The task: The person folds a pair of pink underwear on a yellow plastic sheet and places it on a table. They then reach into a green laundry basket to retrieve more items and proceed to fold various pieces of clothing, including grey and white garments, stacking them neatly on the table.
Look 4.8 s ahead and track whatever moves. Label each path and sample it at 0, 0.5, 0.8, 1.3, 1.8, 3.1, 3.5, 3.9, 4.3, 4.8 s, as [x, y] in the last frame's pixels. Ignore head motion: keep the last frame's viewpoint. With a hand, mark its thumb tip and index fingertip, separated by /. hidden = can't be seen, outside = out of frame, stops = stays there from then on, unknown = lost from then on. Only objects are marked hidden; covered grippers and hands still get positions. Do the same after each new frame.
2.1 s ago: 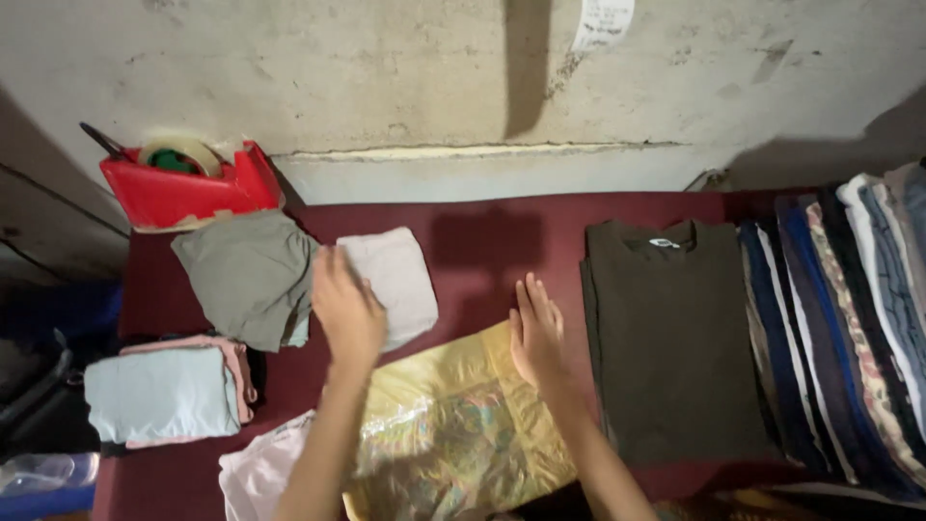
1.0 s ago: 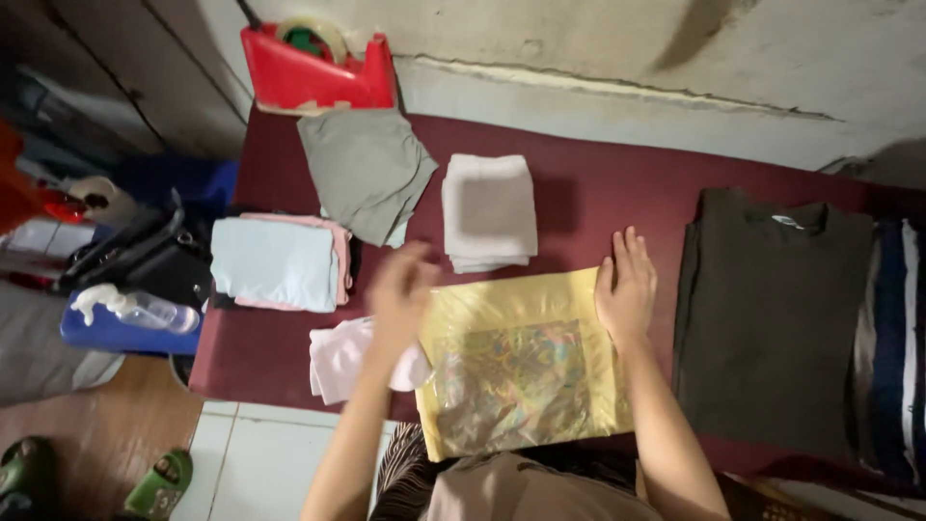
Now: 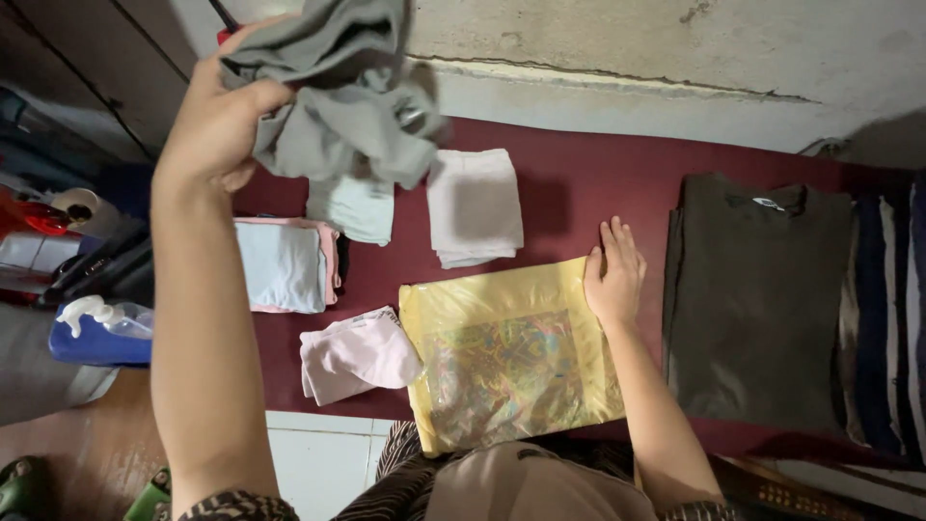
grey garment: [336, 94] [563, 152] [598, 201] [613, 192] [662, 219] [645, 217] stops
folded off-white garment: [475, 205] [475, 205] [475, 205] [475, 205] [475, 205] [475, 205] [475, 205] [475, 205] [475, 205] [512, 208]
folded pale mint garment: [354, 207] [354, 207] [354, 207] [354, 207] [354, 207] [351, 193] [375, 180] [493, 169] [504, 192] [477, 191]
left hand: [295, 93]/[302, 26] [523, 196]/[507, 95] [566, 216]/[578, 199] [504, 188]/[540, 185] [677, 291]/[676, 240] [342, 177]/[253, 146] [376, 176]/[369, 162] [469, 154]/[458, 144] [490, 223]/[498, 173] [475, 217]/[461, 176]
right hand: [597, 250]/[604, 223] [597, 256]/[607, 230] [679, 234]/[686, 202] [714, 233]/[700, 205] [692, 263]/[668, 218] [651, 240]/[693, 237] stops

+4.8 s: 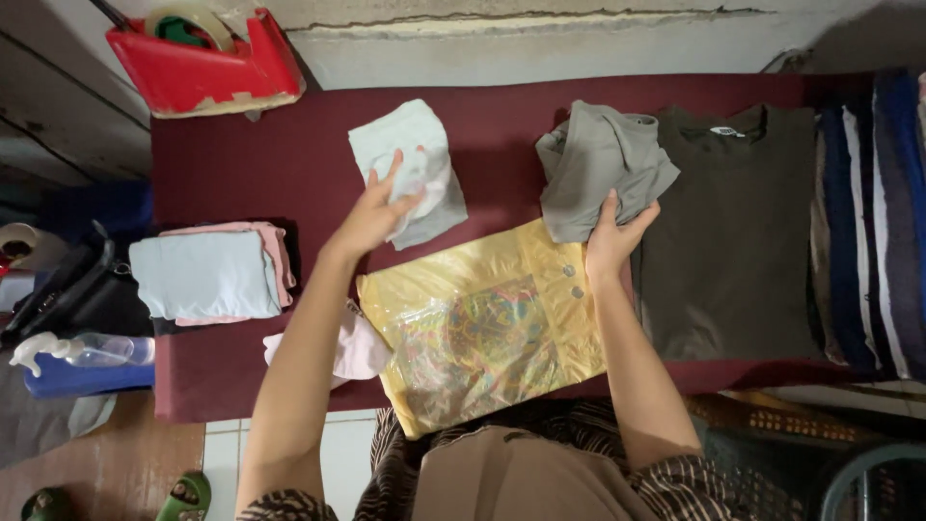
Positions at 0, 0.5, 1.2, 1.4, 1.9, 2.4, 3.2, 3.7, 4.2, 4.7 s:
folded off-white garment: [431, 185] [420, 194] [389, 245] [389, 245] [389, 245] [389, 245] [389, 245] [389, 245] hidden hidden
folded light blue garment: [204, 276] [204, 276] [204, 276] [195, 279] [283, 272] [425, 304] [456, 322] [476, 318] [495, 298] [495, 292]
folded pink shorts: [278, 259] [278, 259] [278, 259] [277, 263] [358, 273] [456, 325] [496, 341] [524, 337] [458, 279] [479, 294]
folded blue checked cloth: hidden hidden hidden hidden [370, 232] [492, 320] [527, 329] hidden hidden hidden
folded black garment: [292, 253] [292, 253] [290, 257] [289, 258] [317, 172] [508, 277] [510, 265] [497, 233] stops
left hand: [421, 196]/[402, 154] [403, 197]/[411, 187] [367, 232]/[314, 204] [195, 292]/[186, 300] [296, 279]/[299, 242] [436, 295]/[457, 265] [457, 309]/[480, 284] [475, 310]/[486, 282] [470, 284]/[454, 250] [487, 294]/[474, 253]
right hand: [614, 194]/[645, 186] [612, 192]/[648, 185] [612, 195]/[646, 186] [613, 193]/[649, 188] [606, 209]/[652, 198] [554, 270]/[536, 234] [522, 287]/[541, 237] [482, 309]/[545, 230] [531, 289]/[549, 237] [498, 288]/[503, 248]

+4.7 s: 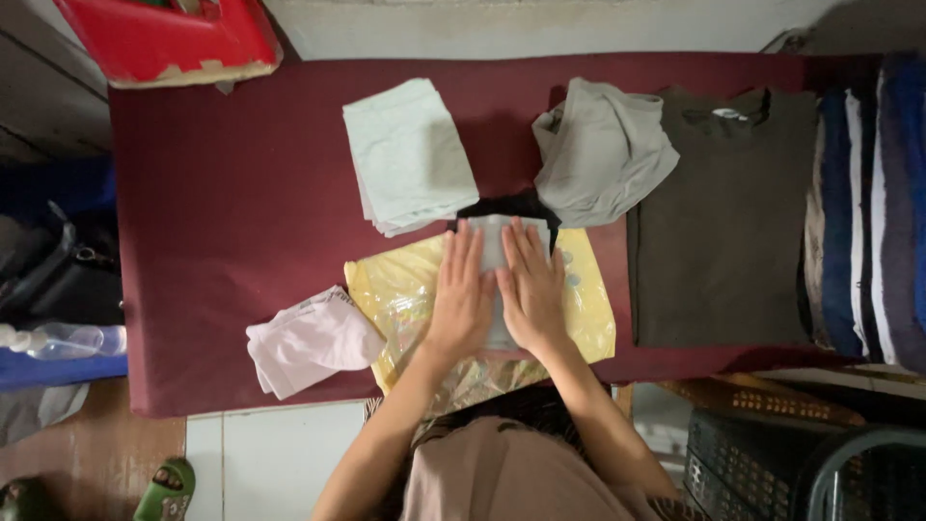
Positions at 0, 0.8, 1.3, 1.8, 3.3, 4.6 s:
folded light blue garment: [501, 275] [524, 282] [424, 135] [408, 125] stops
folded pink shorts: [482, 276] [508, 296] stops
left hand: [489, 275]/[477, 232] [532, 295]/[502, 270] [415, 147]/[387, 112] [494, 244]/[491, 203] [520, 282]/[500, 235] [483, 292]/[463, 268]
right hand: [502, 269]/[508, 228] [560, 278]/[557, 241] [587, 279]/[579, 245] [561, 271]/[568, 245] [553, 274]/[555, 252] [555, 269]/[555, 247]

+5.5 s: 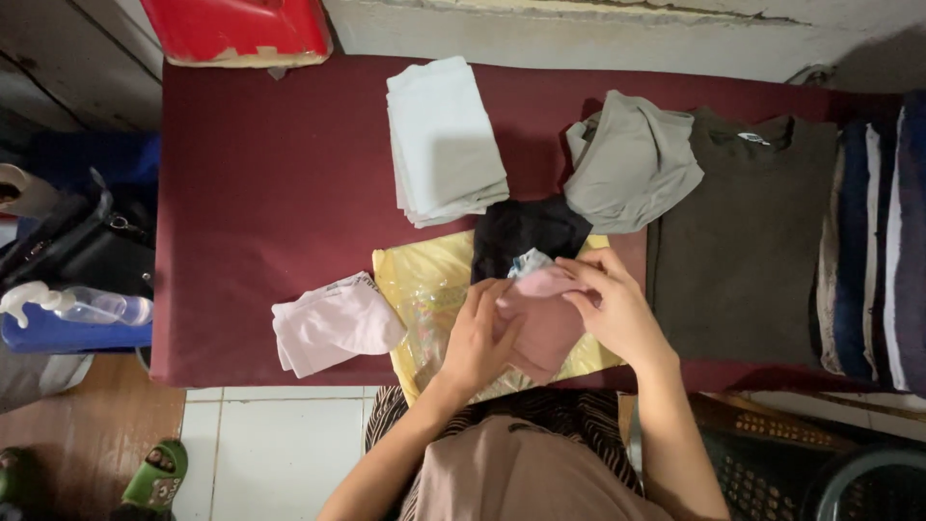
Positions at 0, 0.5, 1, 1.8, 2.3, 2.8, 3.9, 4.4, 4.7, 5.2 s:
folded pale mint garment: [459, 208] [459, 208] [459, 208] [459, 208] [459, 208] [459, 208] [459, 208] [459, 208] [459, 208] [468, 158]
folded light blue garment: [444, 136] [444, 136] [444, 136] [444, 136] [444, 136] [444, 136] [444, 136] [484, 143] [482, 142] [470, 122]
folded pink shorts: [541, 323] [554, 389] [479, 228] [431, 127] [426, 113] [423, 112] [433, 114] [418, 105] [417, 106] [413, 100]
folded blue checked cloth: [530, 263] [530, 263] [548, 311] [535, 290] [560, 267] [542, 281] stops
left hand: [521, 318]/[507, 278] [503, 390]/[510, 354] [464, 238]/[448, 203] [451, 154]/[448, 106] [463, 176]/[465, 124] [429, 117]/[430, 146] [475, 183]/[460, 113] [449, 168]/[443, 101] [440, 191]/[436, 105] [439, 185]/[445, 97]
right hand: [568, 295]/[560, 260] [579, 390]/[575, 377] [523, 311]/[522, 281] [522, 303]/[533, 272] [549, 288]/[553, 261] [521, 316]/[536, 252] [524, 317]/[538, 253] [522, 317]/[539, 253] [524, 317]/[538, 254] [523, 309]/[542, 253]

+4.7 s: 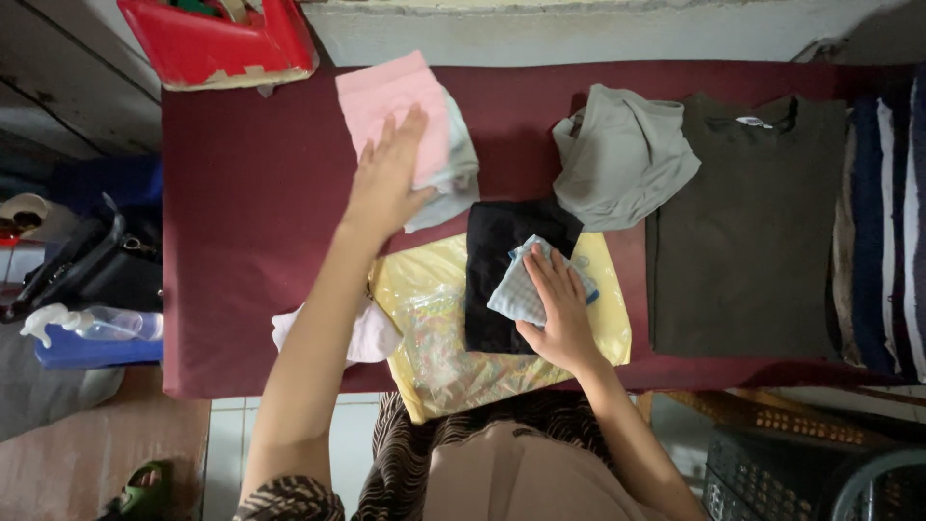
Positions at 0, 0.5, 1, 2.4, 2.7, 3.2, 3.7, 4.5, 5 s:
folded pale mint garment: [454, 198] [446, 167] [465, 187] [465, 187] [465, 187] [465, 187] [465, 187] [465, 187] hidden
folded light blue garment: [460, 149] [446, 131] [455, 155] stops
folded pink shorts: [394, 119] [387, 113] [406, 137] [406, 137] [406, 137] [406, 137] [406, 137] [393, 135] [401, 140]
folded blue checked cloth: [534, 284] [539, 283] [520, 279] [503, 295] stops
left hand: [430, 200]/[419, 116] [427, 194]/[425, 108] [481, 257]/[471, 199] [469, 250]/[458, 221] [446, 205]/[431, 153] [428, 181]/[473, 164] [441, 178]/[437, 152] [433, 202]/[443, 168] [428, 186]/[490, 195]
right hand: [520, 321]/[529, 257] [519, 313]/[533, 256] [483, 307]/[498, 252] [509, 282]/[527, 238] stops

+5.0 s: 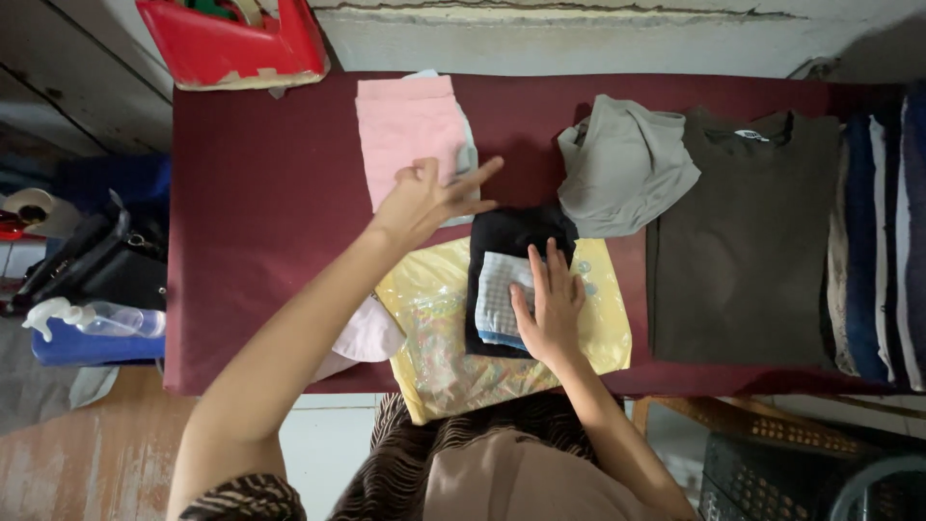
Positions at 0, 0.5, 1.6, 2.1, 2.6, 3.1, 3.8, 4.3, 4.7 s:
folded light blue garment: [469, 149] [469, 149] [420, 91] [536, 173] [539, 220] [534, 213] [153, 55] [193, 197] [193, 197]
folded pink shorts: [411, 142] [411, 142] [438, 166] [530, 270] [532, 287] [535, 285] [258, 130] [267, 132] [276, 122]
folded blue checked cloth: [509, 300] [509, 300] [516, 306] hidden hidden hidden [302, 216] [286, 213] [286, 213]
folded black garment: [514, 239] [514, 239] [514, 239] [514, 239] [475, 234] [470, 230] [313, 215] [295, 216] [295, 216]
pale pink underwear: [365, 333] [365, 333] [365, 333] [365, 333] [365, 333] [365, 333] [365, 333] [365, 333] [253, 305]
left hand: [436, 189]/[498, 199] [473, 222]/[489, 174] [430, 166]/[398, 139] [524, 264]/[495, 216] [526, 295]/[515, 249] [502, 267]/[454, 240] [289, 149]/[250, 104] [334, 167]/[282, 122] [322, 301]/[262, 283]
right hand: [516, 287]/[533, 247] [523, 288]/[543, 246] [539, 296]/[565, 262] [633, 279]/[588, 264] [540, 283]/[553, 242] [574, 267]/[545, 267] [302, 120]/[338, 65] [274, 144]/[248, 110] [363, 305]/[358, 245]

